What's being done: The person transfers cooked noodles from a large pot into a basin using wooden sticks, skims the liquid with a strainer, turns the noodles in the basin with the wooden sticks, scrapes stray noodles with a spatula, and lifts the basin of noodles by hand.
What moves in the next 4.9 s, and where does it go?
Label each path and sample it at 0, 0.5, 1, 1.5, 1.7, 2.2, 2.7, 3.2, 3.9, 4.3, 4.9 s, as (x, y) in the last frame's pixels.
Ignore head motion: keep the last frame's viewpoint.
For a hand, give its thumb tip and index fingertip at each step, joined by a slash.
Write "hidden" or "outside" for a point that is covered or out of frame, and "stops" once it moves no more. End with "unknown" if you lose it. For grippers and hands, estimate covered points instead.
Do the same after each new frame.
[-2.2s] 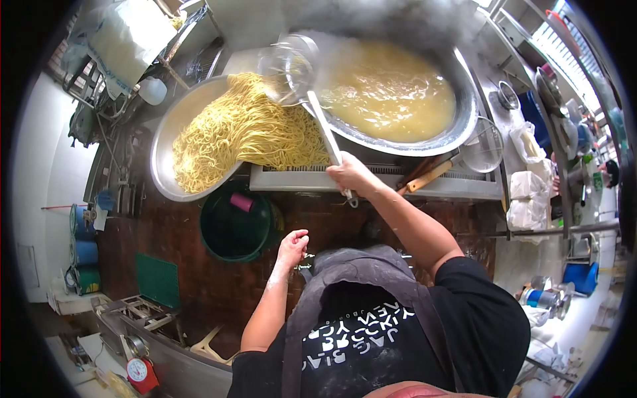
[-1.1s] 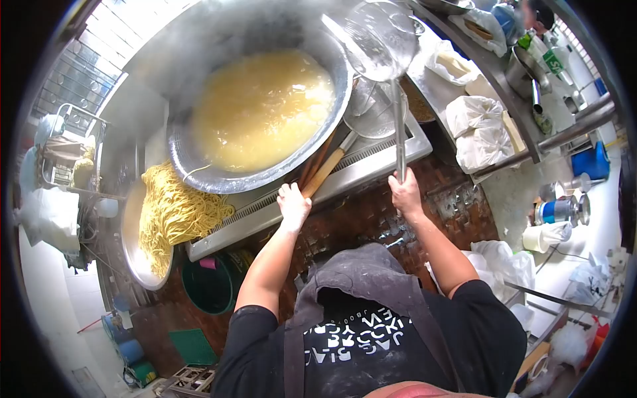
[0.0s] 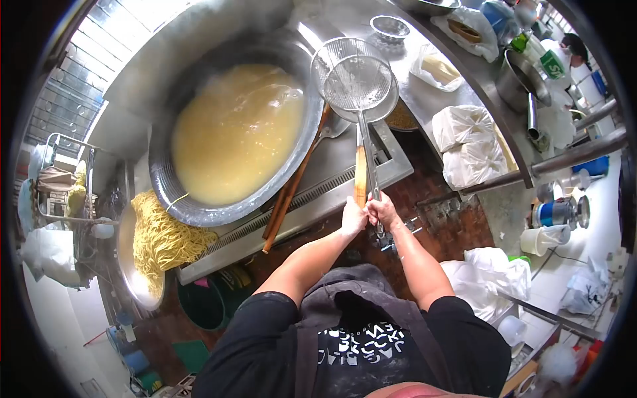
wire strainer with metal handle: (353, 82) (362, 96) (371, 97) (360, 100) stops
wire strainer with wooden handle: (358, 94) (362, 102) (367, 101) (358, 104) stops
long wooden stick: (293, 177) (293, 177) (293, 177) (293, 177) (293, 177) (288, 189) (304, 175) (305, 175) (330, 177) (311, 195) (254, 286)
long wooden stick: (298, 180) (298, 180) (298, 180) (298, 180) (298, 180) (293, 191) (308, 177) (309, 178) (336, 182) (317, 198) (259, 289)
left hand: (373, 203)/(360, 204) (366, 200)/(366, 201) (365, 198)/(362, 198) (356, 206)/(351, 204) (355, 207)/(349, 211) (289, 217)/(267, 210) (300, 216)/(283, 202) (305, 208)/(296, 202) (340, 214)/(335, 209) (316, 237)/(311, 230) (242, 341)/(241, 337)
right hand: (369, 203)/(370, 199) (370, 198)/(368, 205) (369, 198)/(368, 204) (358, 204)/(357, 209) (358, 202)/(358, 208) (363, 207)/(364, 209) (363, 215)/(365, 214) (366, 221)/(368, 218) (365, 214)/(369, 210) (370, 215)/(375, 211) (346, 238)/(348, 229)

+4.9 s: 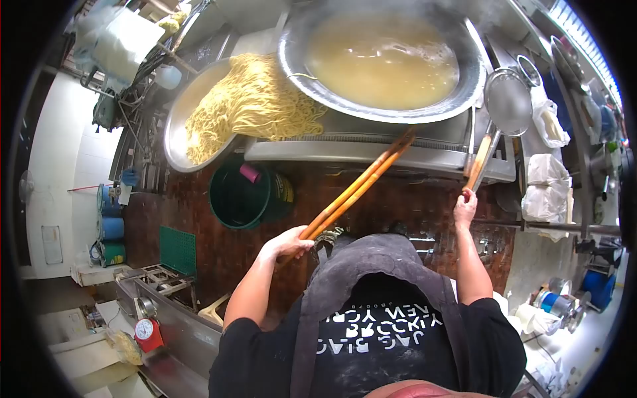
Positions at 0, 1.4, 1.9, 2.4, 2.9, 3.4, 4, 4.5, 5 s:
long wooden stick: (343, 196) (205, 204) (206, 215) (211, 218) (212, 212) (222, 170) (231, 150) (231, 139) (205, 130)
long wooden stick: (353, 199) (249, 182) (266, 159) (274, 172) (319, 186) (296, 165) (286, 133) (274, 126) (237, 115)
pile of yellow noodles: (247, 106) (247, 106) (247, 106) (238, 113) (239, 114) (243, 109) (246, 108) (242, 108) (225, 106)
left hand: (315, 244)/(313, 239) (226, 256)/(224, 249) (224, 254)/(225, 250) (222, 270)/(223, 268) (222, 256)/(218, 248) (230, 194)/(225, 182) (243, 167)/(240, 164) (247, 139)/(244, 135) (220, 125)/(221, 124)
right hand: (463, 194)/(467, 188) (264, 202)/(272, 184) (274, 175)/(285, 169) (292, 195)/(304, 186) (342, 214)/(353, 205) (305, 182)/(316, 178) (292, 146)/(299, 150) (278, 137)/(283, 137) (242, 122)/(249, 120)

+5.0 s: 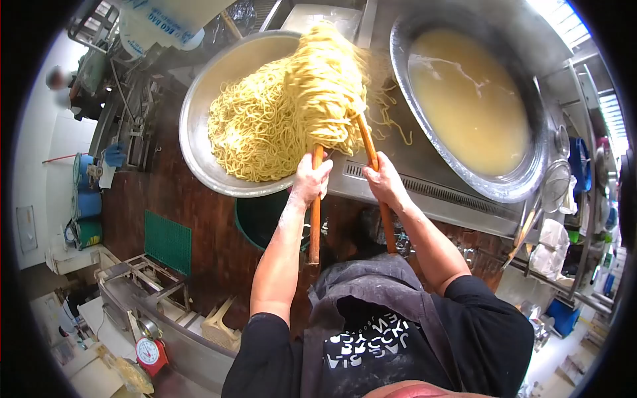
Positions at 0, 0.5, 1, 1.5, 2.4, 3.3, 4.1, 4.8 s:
long wooden stick: (317, 174) (280, 179) (272, 171) (283, 163) (270, 189) (212, 228) (244, 250) (213, 278)
long wooden stick: (375, 167) (355, 142) (429, 121) (377, 101) (304, 116) (383, 133) (369, 54) (380, 124)
pile of yellow noodles: (297, 107) (276, 110) (284, 104) (280, 104) (277, 104) stops
left hand: (331, 164)/(326, 158) (276, 158)/(286, 160) (268, 154)/(280, 158) (281, 155)/(291, 159) (264, 167)/(279, 170) (208, 226)/(220, 221) (244, 292)/(256, 276) (216, 296)/(223, 278)
right hand: (365, 168)/(372, 166) (379, 168)/(380, 163) (474, 180)/(475, 170) (374, 96)/(374, 94) (333, 125)/(331, 122) (419, 164)/(409, 155) (383, 57)/(381, 56) (415, 131)/(405, 126)

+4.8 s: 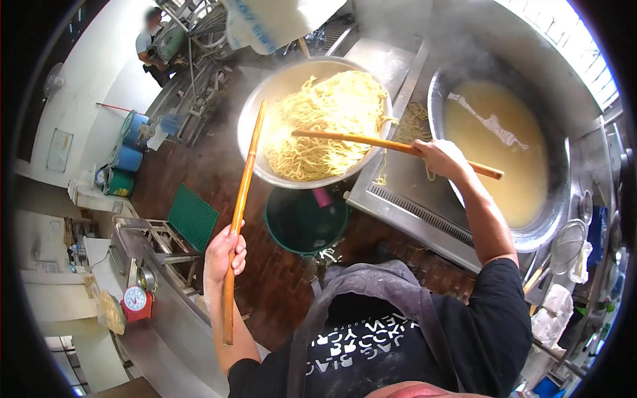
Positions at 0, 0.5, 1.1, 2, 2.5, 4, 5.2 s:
long wooden stick: (237, 219) (242, 256) (454, 317) (530, 280) (531, 283) (503, 269) (503, 269)
long wooden stick: (403, 148) (406, 180) (475, 328) (514, 268) stops
long metal spatula: hidden hidden (530, 265) (530, 265) (530, 264) (503, 171) (412, 219)
left hand: (233, 232)/(244, 223) (256, 277)/(257, 254) (389, 310)/(393, 297) (500, 290)/(508, 272) (498, 299)/(504, 276) (398, 153)/(399, 127) (405, 136)/(405, 129)
right hand: (426, 154)/(420, 150) (424, 249)/(429, 236) (463, 340)/(466, 340) (517, 301)/(512, 304) (521, 290)/(527, 285) (491, 222)/(492, 208) (418, 276)/(426, 249)

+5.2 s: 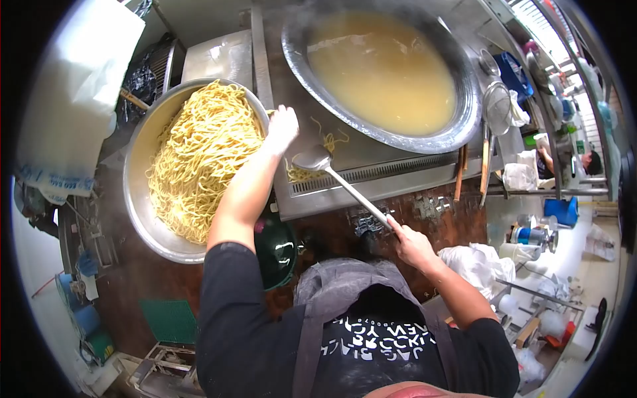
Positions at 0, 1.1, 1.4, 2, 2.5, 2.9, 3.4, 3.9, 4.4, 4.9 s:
long metal spatula: (353, 193) (376, 220) (410, 171) (408, 152) (375, 174) (388, 173) (408, 166) (371, 163) (375, 189) (502, 202)
left hand: (290, 120)/(286, 113) (302, 189)/(295, 181) (300, 214)/(292, 207) (301, 185)/(288, 172) (304, 185)/(292, 169) (289, 164)/(270, 147) (299, 220)/(289, 212) (309, 210)/(290, 202) (310, 248)/(287, 241) (330, 243)/(314, 227)
right hand: (402, 242)/(391, 215) (418, 270)/(410, 241) (469, 201)/(462, 183) (443, 153)/(428, 144) (422, 183)/(405, 171) (436, 182)/(417, 162) (456, 162)/(438, 148) (421, 159)/(401, 148) (415, 185)/(400, 164) (493, 246)/(491, 228)

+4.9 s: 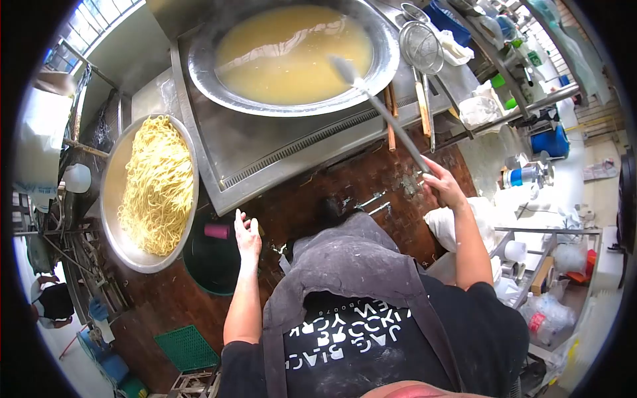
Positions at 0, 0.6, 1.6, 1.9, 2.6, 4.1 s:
long metal spatula: (384, 112) (426, 97) (427, 118) (427, 118) hidden hidden
left hand: (254, 220)/(237, 209) (306, 218)/(284, 210) (299, 281)/(276, 286) (268, 312)/(249, 319) (198, 314)/(191, 320) (137, 260)/(136, 271)
right hand: (425, 175)/(419, 157) (421, 126)/(422, 121) (397, 114)/(400, 110) (345, 155)/(342, 138) (251, 261)/(259, 255) (161, 113)/(161, 114)

